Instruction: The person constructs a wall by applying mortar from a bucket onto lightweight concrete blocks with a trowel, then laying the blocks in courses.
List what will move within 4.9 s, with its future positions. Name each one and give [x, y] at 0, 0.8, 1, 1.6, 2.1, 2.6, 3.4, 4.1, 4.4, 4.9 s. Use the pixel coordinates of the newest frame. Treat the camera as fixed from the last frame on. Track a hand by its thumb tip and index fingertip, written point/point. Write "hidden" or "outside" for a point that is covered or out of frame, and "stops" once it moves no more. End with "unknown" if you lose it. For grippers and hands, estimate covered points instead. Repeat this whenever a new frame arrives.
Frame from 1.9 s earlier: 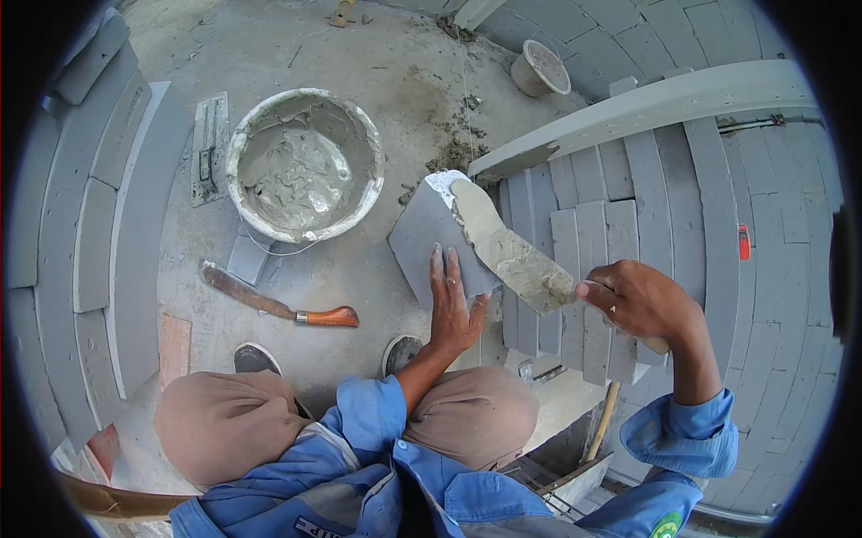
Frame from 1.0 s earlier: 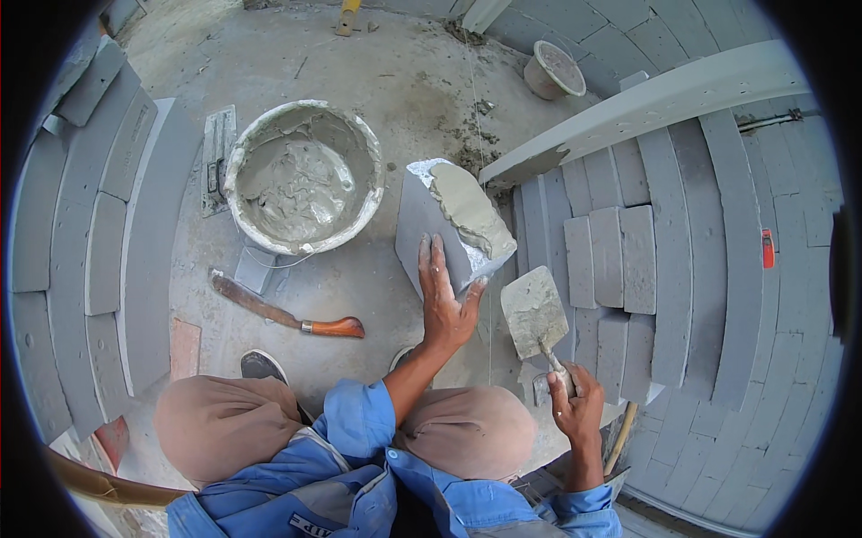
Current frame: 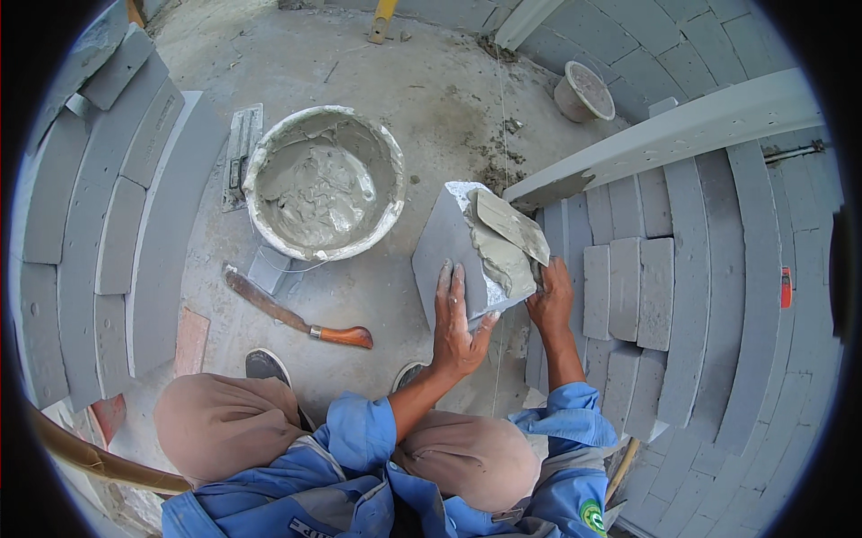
grey lightweight concrete block: [466, 252] [464, 247] [460, 250] [459, 250] [457, 249] [447, 249] [444, 268] [464, 244] [456, 245] [459, 232]
mortar trowel with wooden handle: [523, 239] [570, 253] [558, 228] [527, 206] [343, 131] [356, 123] [370, 207] [464, 166] [541, 211] [488, 258]
right hand: [529, 280]/[538, 267] [552, 298]/[564, 287] [579, 277]/[587, 258] [590, 230]/[571, 199] [386, 113]/[380, 108] [389, 119]/[395, 121] [414, 223]/[420, 218] [507, 240]/[518, 207] [590, 265]/[587, 228] [553, 295]/[538, 267]

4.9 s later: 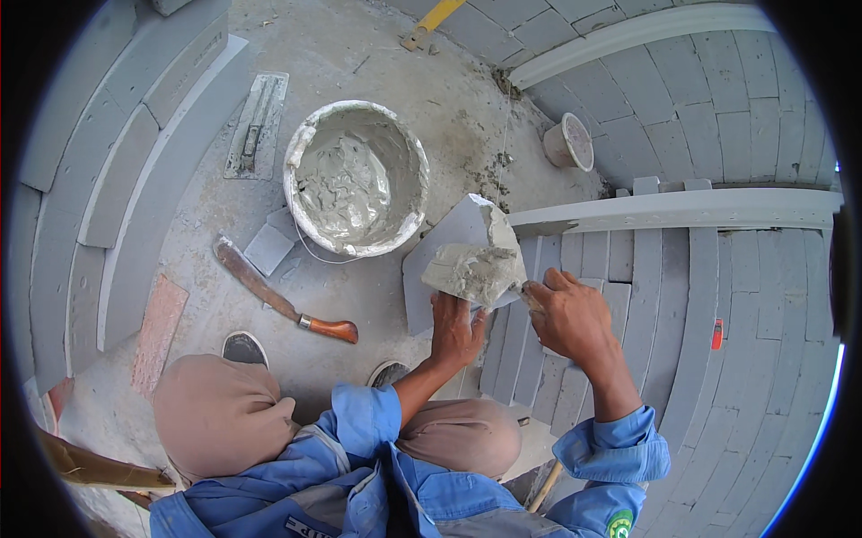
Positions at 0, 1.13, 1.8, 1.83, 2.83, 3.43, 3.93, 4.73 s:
grey lightweight concrete block: [461, 250] [468, 266] [464, 264] [463, 264] [474, 263] [466, 258] [472, 259] [465, 253]
mortar trowel with wooden handle: [496, 278] [558, 265] [568, 337] [568, 341] [527, 357] [490, 309] [540, 347] [393, 263]
left hand: [482, 313]/[468, 278] [482, 313]/[464, 275] [480, 313]/[459, 275] [485, 315]/[465, 277] [474, 315]/[450, 276] [474, 316]/[454, 276] [481, 311]/[461, 272] [482, 308]/[461, 266]
right hand: [545, 316]/[535, 292] [575, 258]/[570, 283] [599, 329]/[585, 353] [604, 337]/[589, 361] [516, 408]/[516, 403] [481, 348]/[498, 333] [519, 384]/[532, 372] [497, 332]/[514, 301]

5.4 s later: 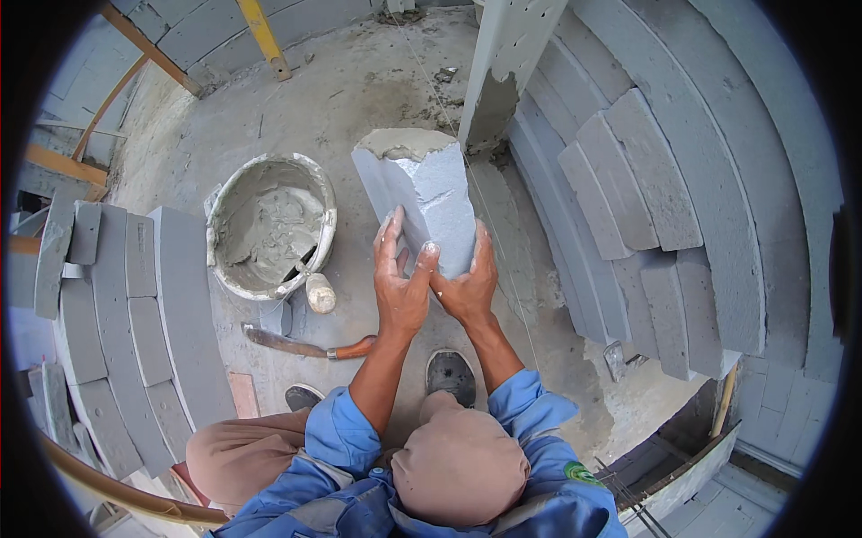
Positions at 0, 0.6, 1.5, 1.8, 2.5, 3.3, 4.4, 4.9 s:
grey lightweight concrete block: [419, 199] [549, 217] [515, 197] [514, 199] [513, 196] [508, 184] [506, 209] [510, 208]
left hand: [433, 253]/[396, 219] [486, 274]/[466, 250] [533, 291]/[512, 249] [534, 287]/[512, 248] [532, 285]/[510, 246] [507, 267]/[487, 240] [493, 138]/[437, 125] [496, 138]/[454, 128]
right hand: [423, 269]/[474, 225] [561, 259]/[601, 189] [518, 226]/[545, 177] [518, 224]/[544, 176] [515, 224]/[540, 176] [504, 223]/[530, 176] [510, 297]/[535, 270] [501, 292]/[525, 278]

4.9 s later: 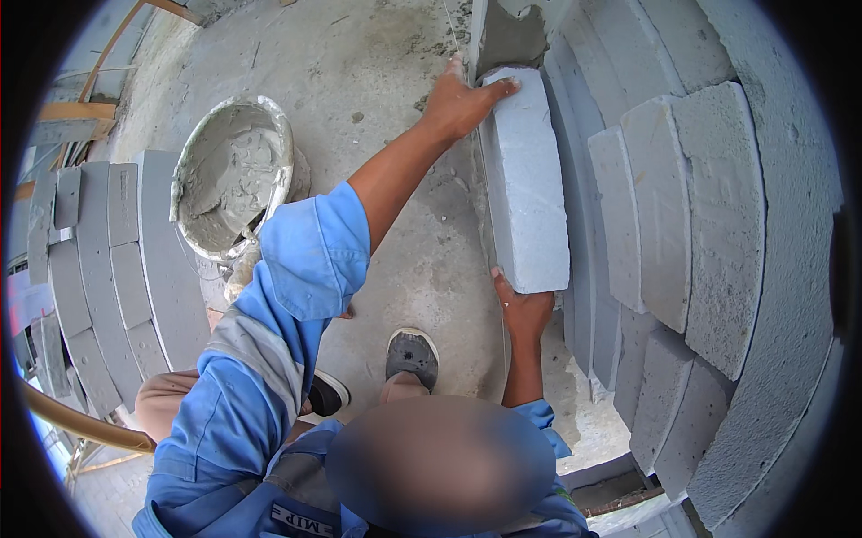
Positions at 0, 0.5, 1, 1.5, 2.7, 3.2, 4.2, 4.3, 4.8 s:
left hand: [520, 91]/[472, 68] [516, 85]/[485, 57] [518, 83]/[489, 56] [516, 82]/[487, 53] [524, 78]/[501, 51] [522, 81]/[492, 54] stops
right hand: [494, 276]/[529, 265] [488, 279]/[523, 261] [497, 274]/[519, 264] [498, 276]/[523, 261] [526, 284]/[549, 266] [523, 288]/[541, 266] [532, 277]/[541, 263] stops

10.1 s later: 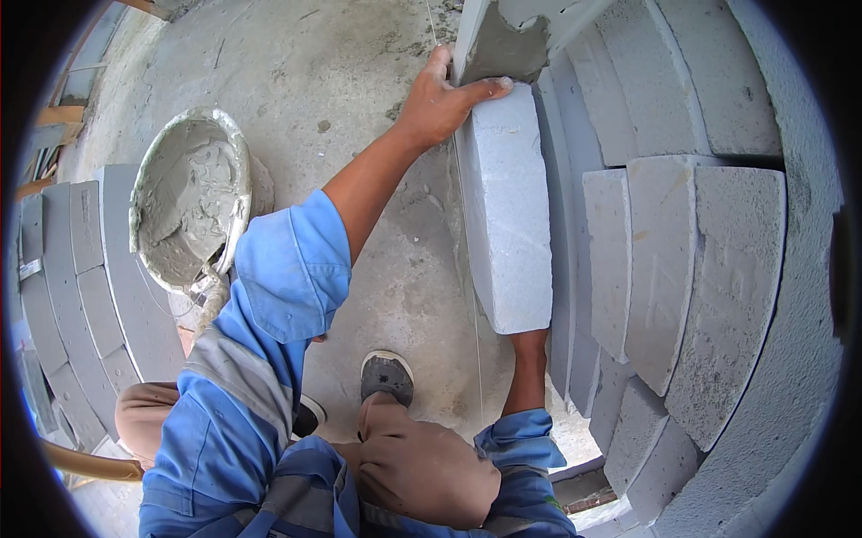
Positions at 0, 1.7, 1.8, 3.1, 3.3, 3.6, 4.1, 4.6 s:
grey lightweight concrete block: [506, 207] [505, 204] [504, 205] [498, 205] [481, 209] stops
left hand: [506, 89]/[475, 58] [503, 88]/[474, 64] [504, 88]/[474, 64] [498, 227]/[435, 154] [439, 313]/[410, 252] [325, 409]/[339, 370] [106, 235]/[125, 185] [165, 172]/[178, 151]
right hand: [504, 294]/[521, 274] [505, 293]/[519, 276] [505, 294]/[518, 276] [519, 301]/[537, 277] [522, 311]/[546, 294] [526, 353]/[562, 346] [250, 369]/[270, 319] [243, 281]/[257, 277]

